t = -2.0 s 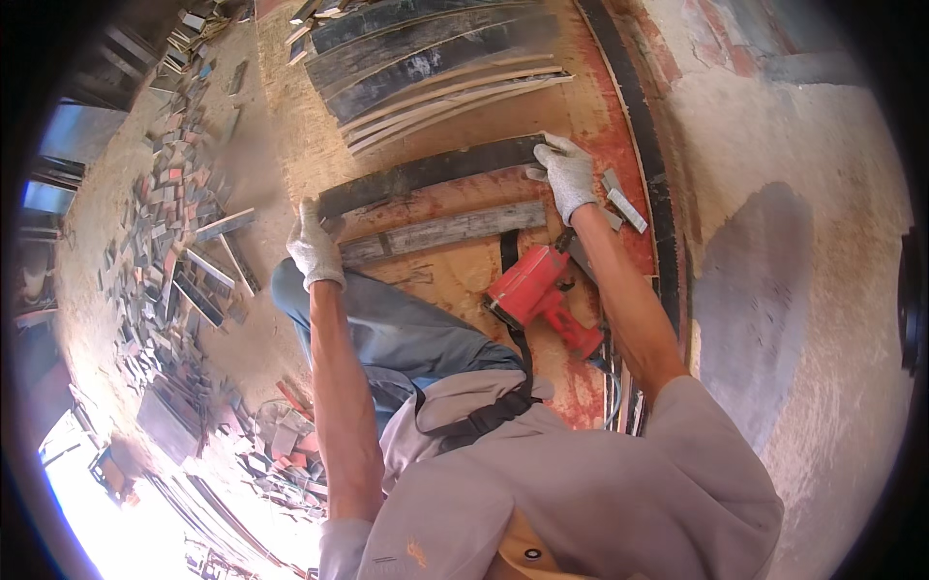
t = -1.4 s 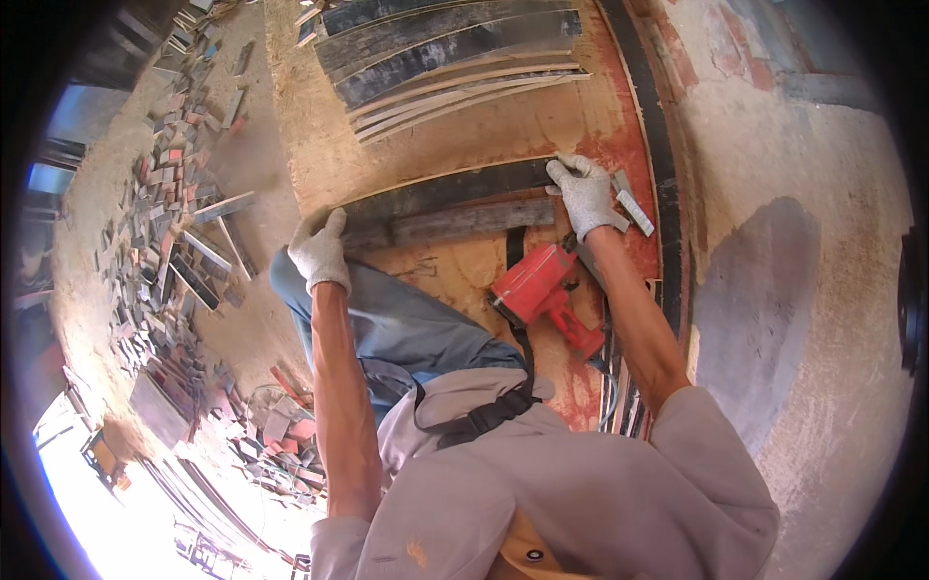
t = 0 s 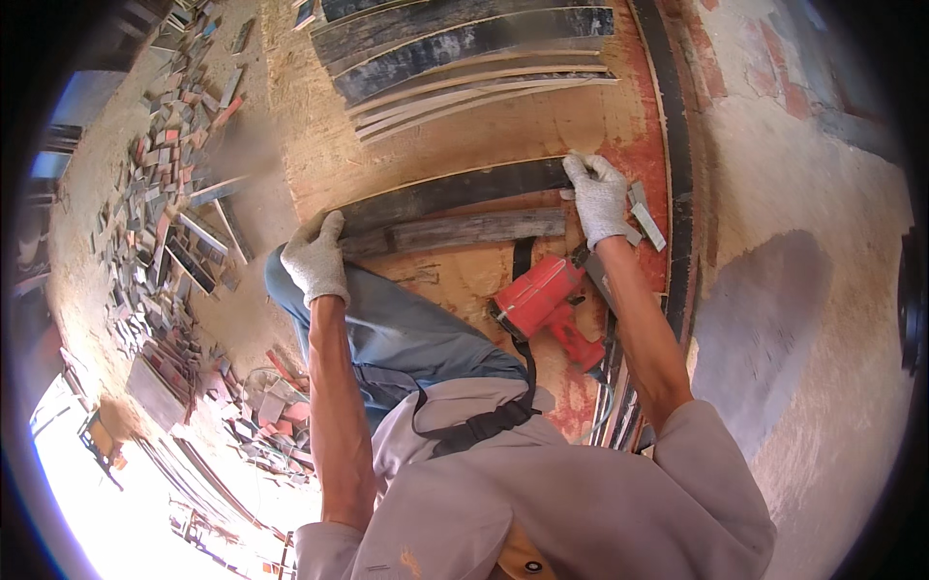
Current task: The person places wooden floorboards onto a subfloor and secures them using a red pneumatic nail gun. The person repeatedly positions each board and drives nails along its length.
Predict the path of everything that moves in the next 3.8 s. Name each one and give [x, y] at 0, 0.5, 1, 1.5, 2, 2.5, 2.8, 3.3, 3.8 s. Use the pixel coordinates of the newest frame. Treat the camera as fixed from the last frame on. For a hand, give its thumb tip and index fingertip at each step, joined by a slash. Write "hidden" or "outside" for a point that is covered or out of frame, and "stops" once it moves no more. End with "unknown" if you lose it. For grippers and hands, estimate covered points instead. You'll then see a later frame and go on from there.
left hand: [336, 213]/[324, 209] [337, 220]/[326, 217] [335, 216]/[323, 212] [333, 211]/[317, 201] [449, 186]/[435, 178] [461, 209]/[434, 176] [457, 191]/[433, 182] [451, 182]/[435, 185] [456, 183]/[438, 187]
right hand: [568, 157]/[567, 155] [569, 161]/[567, 162] [566, 165]/[566, 160] [562, 160]/[565, 157] [561, 160]/[562, 162] [563, 161]/[564, 165] [564, 163]/[566, 169] [571, 292]/[605, 247] [546, 333]/[583, 293]

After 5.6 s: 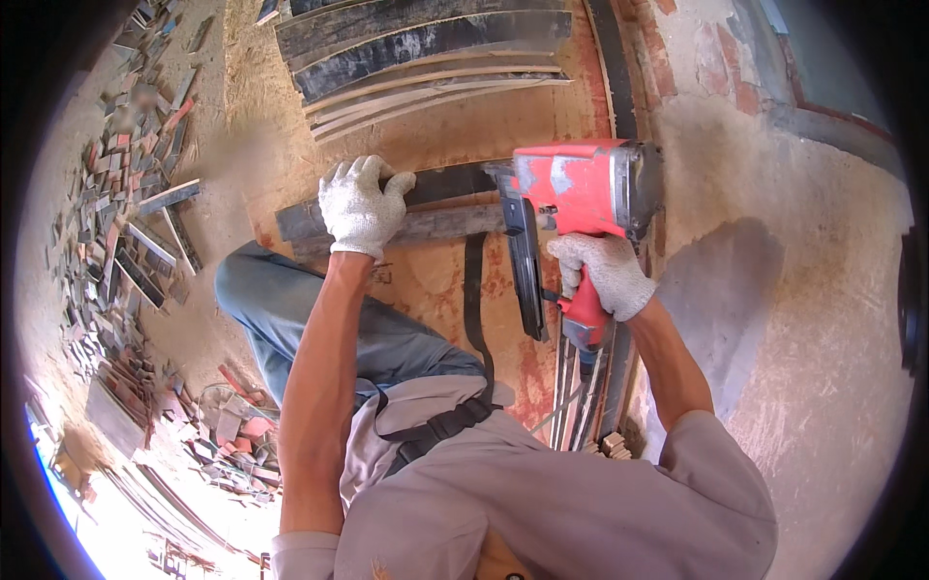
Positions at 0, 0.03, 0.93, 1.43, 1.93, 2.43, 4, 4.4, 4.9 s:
black wooden board: [409, 187] [409, 189] [396, 195] [427, 192] [457, 192] [452, 192] [452, 187] [392, 179] [362, 133]
thin dark plywood strip: hidden hidden [395, 177] [425, 174] [454, 175] [448, 175] [447, 172] hidden hidden
red pneumatic nail gun: [573, 210] [570, 212] [552, 311] [556, 297] [542, 251] [539, 244] [518, 261] [493, 300] [477, 304]
left hand: [408, 179]/[390, 183] [408, 179]/[390, 183] [323, 196]/[274, 200] [318, 195]/[324, 208] [368, 210]/[365, 196] [360, 196]/[371, 198] [385, 229]/[375, 208] [306, 231]/[278, 213] [258, 159]/[259, 160]
right hand: [557, 248]/[550, 242] [553, 249]/[546, 242] [526, 333]/[531, 346] [529, 319]/[534, 337] [511, 279]/[517, 296] [507, 273]/[512, 289] [502, 311]/[513, 279] [485, 328]/[517, 293] [481, 459]/[491, 450]

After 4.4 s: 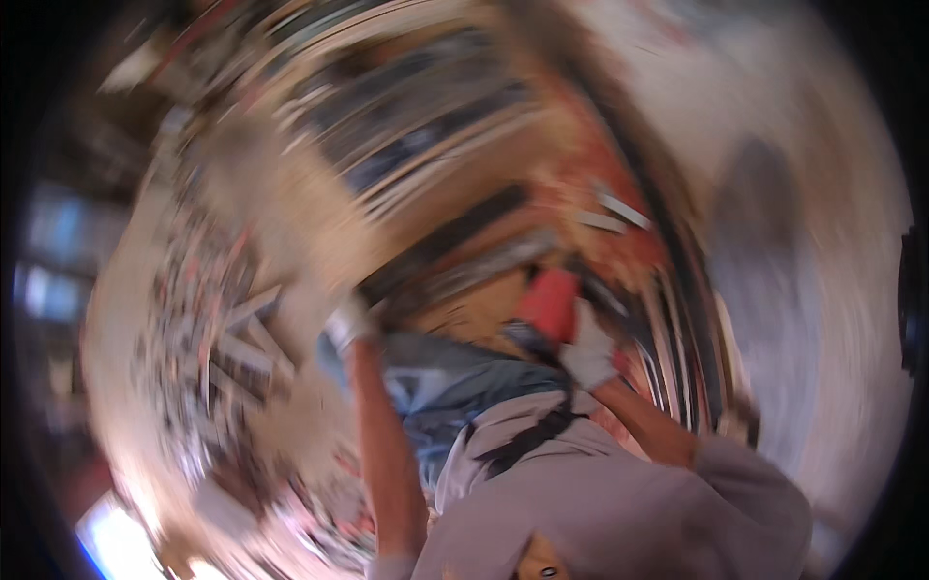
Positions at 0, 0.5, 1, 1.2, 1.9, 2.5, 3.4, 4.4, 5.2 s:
black wooden board: [443, 242] [405, 215] [389, 217] [409, 220] [385, 206] [399, 212] [423, 234] [426, 232] [431, 229]
claw hammer: hidden [668, 512] [668, 512] [668, 512] [668, 512] hidden hidden [556, 198] [529, 192]
left hand: [386, 304]/[358, 296] [327, 257]/[328, 260] [324, 265]/[318, 260] [330, 263]/[328, 262] [327, 280]/[313, 258] [325, 269]/[323, 264] [347, 274]/[340, 279] [348, 267]/[335, 286] [348, 265]/[336, 288]
right hand: [563, 339]/[580, 299] [601, 472]/[609, 461] [608, 427]/[623, 416] [568, 365]/[555, 375] [595, 496]/[599, 495] [627, 487]/[629, 485] [621, 436]/[626, 427] [543, 185]/[540, 161] [514, 173]/[515, 156]

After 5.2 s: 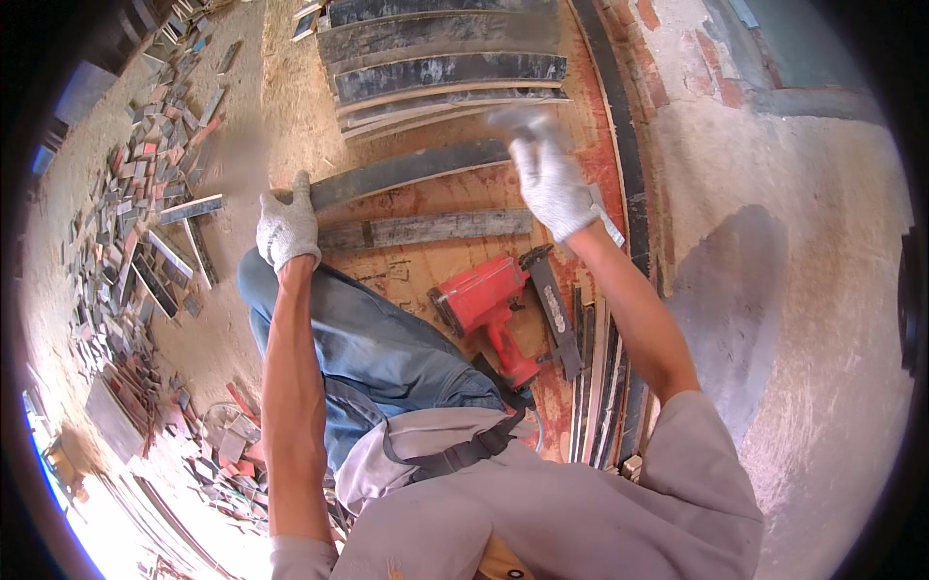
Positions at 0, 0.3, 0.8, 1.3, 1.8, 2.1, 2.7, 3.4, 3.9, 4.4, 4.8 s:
black wooden board: [404, 170] [406, 169] [394, 174] [170, 217] hidden hidden hidden hidden hidden hidden hidden
weathered grey wooden board: [424, 228] [424, 228] [424, 228] [424, 228] [424, 228] [424, 228] [424, 228] [424, 228] [427, 227] [428, 191] [423, 186]
dark plywood strip with pale edge: [453, 100] [453, 100] [453, 100] [453, 100] [453, 100] [453, 100] [445, 105] [417, 177] [419, 177] [442, 174] [429, 174]
claw hammer: [541, 157] [538, 158] [565, 152] [581, 176] [577, 162] stops
left hand: [302, 177]/[280, 199] [305, 176]/[284, 198] [304, 180]/[290, 200] [158, 316]/[160, 306] [329, 199]/[302, 181] [354, 193]/[331, 177] [347, 137]/[323, 129] [320, 205]/[297, 189] [306, 200]/[290, 201] [297, 201]/[294, 205] [292, 201]/[291, 203]
right hand: [519, 142]/[526, 126] [516, 135]/[527, 132] [544, 137]/[555, 134] [561, 167]/[575, 157] [484, 204]/[497, 179] [490, 207]/[502, 183] [540, 105]/[564, 99] [520, 214]/[526, 181] [529, 224]/[536, 208] [544, 188]/[545, 169] [524, 174]/[528, 163]

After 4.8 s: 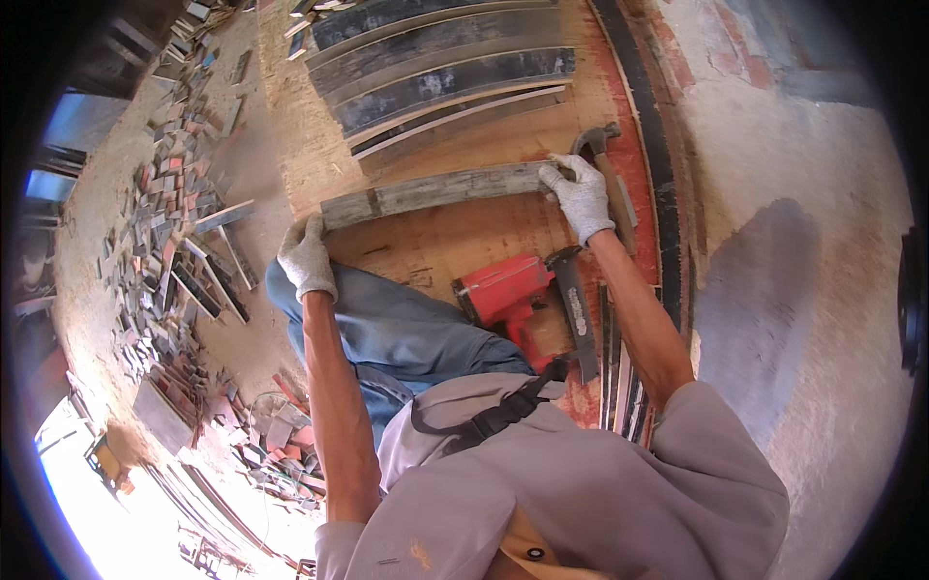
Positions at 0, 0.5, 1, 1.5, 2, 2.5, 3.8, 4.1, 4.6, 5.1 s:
weathered grey wooden board: [438, 190] [434, 197] [452, 187] [433, 195] [438, 210] [439, 207] [440, 204] [437, 206] [452, 197] [457, 196]
dark plywood strip with pale edge: [441, 180] [416, 187] [414, 185] [412, 183] [434, 186] [438, 183] [433, 181] [427, 182] [452, 172] hidden
left hand: [313, 214]/[313, 214] [337, 214]/[327, 211] [348, 212]/[345, 211] [333, 220]/[324, 220] [328, 236]/[316, 233] [325, 238]/[313, 236] [332, 238]/[318, 238] [335, 235]/[319, 236] [450, 190]/[437, 187] [447, 191]/[438, 193]
right hand: [544, 170]/[548, 157] [553, 163]/[555, 154] [568, 155]/[571, 149] [547, 161]/[552, 156] [540, 176]/[543, 169] [539, 170]/[541, 161] [541, 164]/[544, 159] [540, 162]/[544, 159] [530, 162]/[539, 164] [524, 309]/[555, 266]

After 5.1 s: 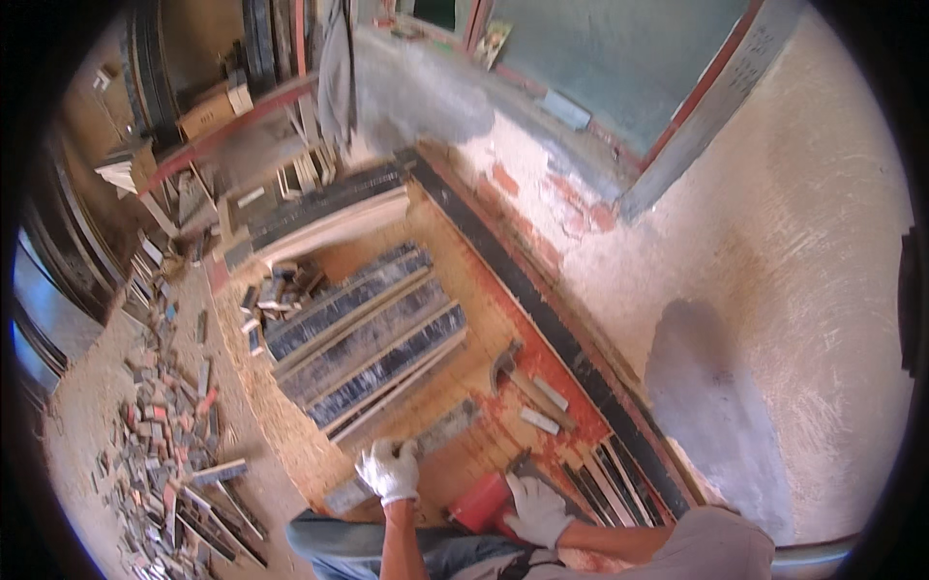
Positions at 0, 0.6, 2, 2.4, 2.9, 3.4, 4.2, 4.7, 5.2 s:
dark plywood strip with pale edge: hidden hidden hidden hidden hidden [401, 439] [427, 433] [417, 442] [411, 450]
red pneumatic nail gun: [489, 503] [498, 501] [515, 409] [495, 417] [477, 428] [495, 431] [483, 457] [457, 478] [451, 485]
left hand: [408, 447]/[401, 450] [406, 443]/[399, 446] [411, 440]/[404, 444] [410, 440]/[404, 444] [406, 440]/[396, 442] [333, 480]/[342, 481] [374, 476]/[387, 473] stops
right hand: [503, 509]/[513, 469] [500, 529]/[515, 483] [524, 433]/[519, 433] [509, 442]/[501, 439] [493, 450]/[486, 444] [505, 449]/[497, 447] [494, 475]/[494, 477] [473, 494]/[486, 501] [467, 502]/[475, 509]

